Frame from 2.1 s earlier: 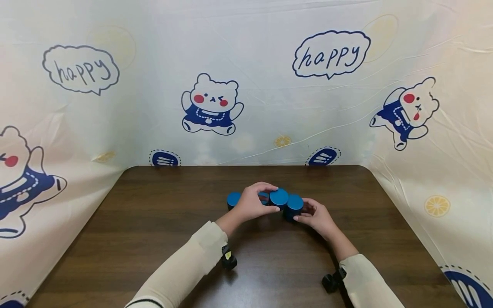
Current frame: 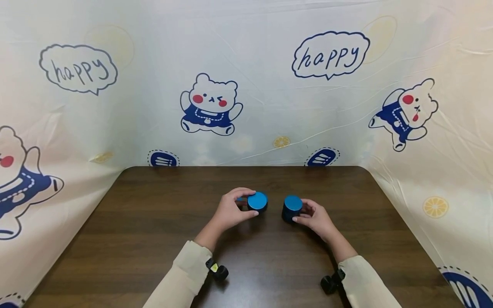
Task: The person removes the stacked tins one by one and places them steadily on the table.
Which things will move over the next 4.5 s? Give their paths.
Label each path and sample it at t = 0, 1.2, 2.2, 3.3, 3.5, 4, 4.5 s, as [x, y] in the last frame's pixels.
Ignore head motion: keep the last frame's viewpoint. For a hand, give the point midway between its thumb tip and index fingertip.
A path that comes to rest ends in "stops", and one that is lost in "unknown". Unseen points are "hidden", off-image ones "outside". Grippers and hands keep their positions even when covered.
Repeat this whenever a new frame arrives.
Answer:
round blue tin: [257, 203] [239, 200] [225, 197] [211, 196] [210, 198] [207, 201] [206, 203]
left hand: [250, 203] [232, 201] [218, 196] [204, 196] [203, 197] [199, 200] [198, 202]

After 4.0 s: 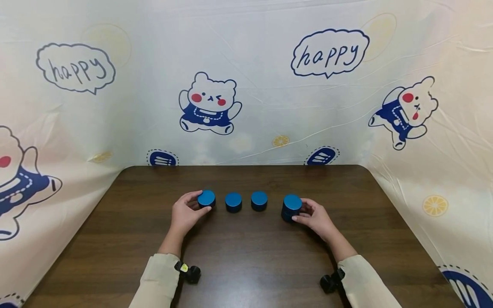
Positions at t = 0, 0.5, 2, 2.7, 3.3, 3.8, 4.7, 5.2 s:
left hand: [199, 200] [198, 202] [197, 201] [200, 196] [211, 196] [223, 198] [240, 200] [247, 203]

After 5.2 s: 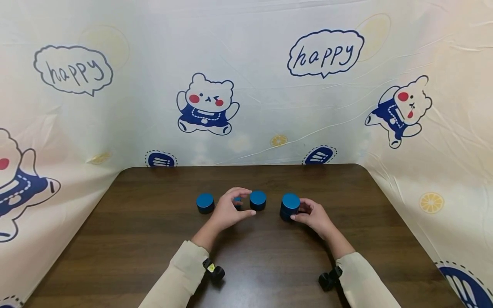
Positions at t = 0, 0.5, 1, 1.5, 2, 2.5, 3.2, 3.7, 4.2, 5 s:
round blue tin: [290, 204] [290, 204] [290, 204] [290, 204] [290, 204] [291, 203] [291, 203] [288, 204] [284, 205] [279, 207]
left hand: [245, 203] [256, 205] [262, 205] [268, 202] [276, 202] [283, 203] [284, 203] [282, 204] [279, 205] [273, 207]

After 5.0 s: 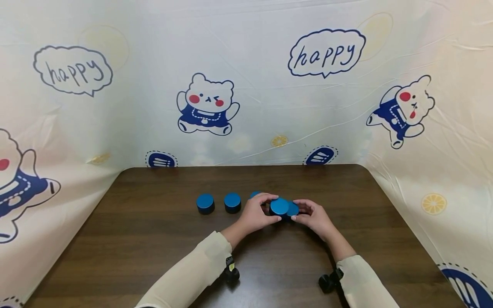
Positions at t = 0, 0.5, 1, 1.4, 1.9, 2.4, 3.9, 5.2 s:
round blue tin: [280, 208] [278, 210] [277, 210] [272, 211] [266, 209] [261, 207] [243, 205] [224, 205]
left hand: [273, 208] [271, 210] [269, 211] [265, 211] [259, 209] [254, 207] [236, 206] [218, 206]

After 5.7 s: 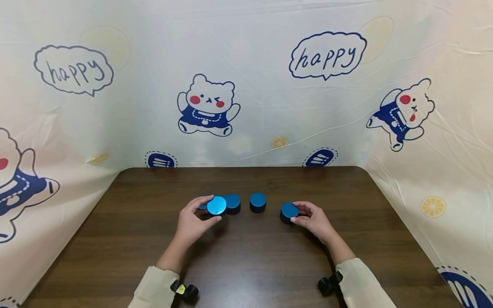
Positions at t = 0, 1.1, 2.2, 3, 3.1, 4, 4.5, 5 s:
round blue tin: [216, 206] [194, 208] [177, 208] stops
left hand: [210, 207] [187, 207] [168, 207] [169, 207] stops

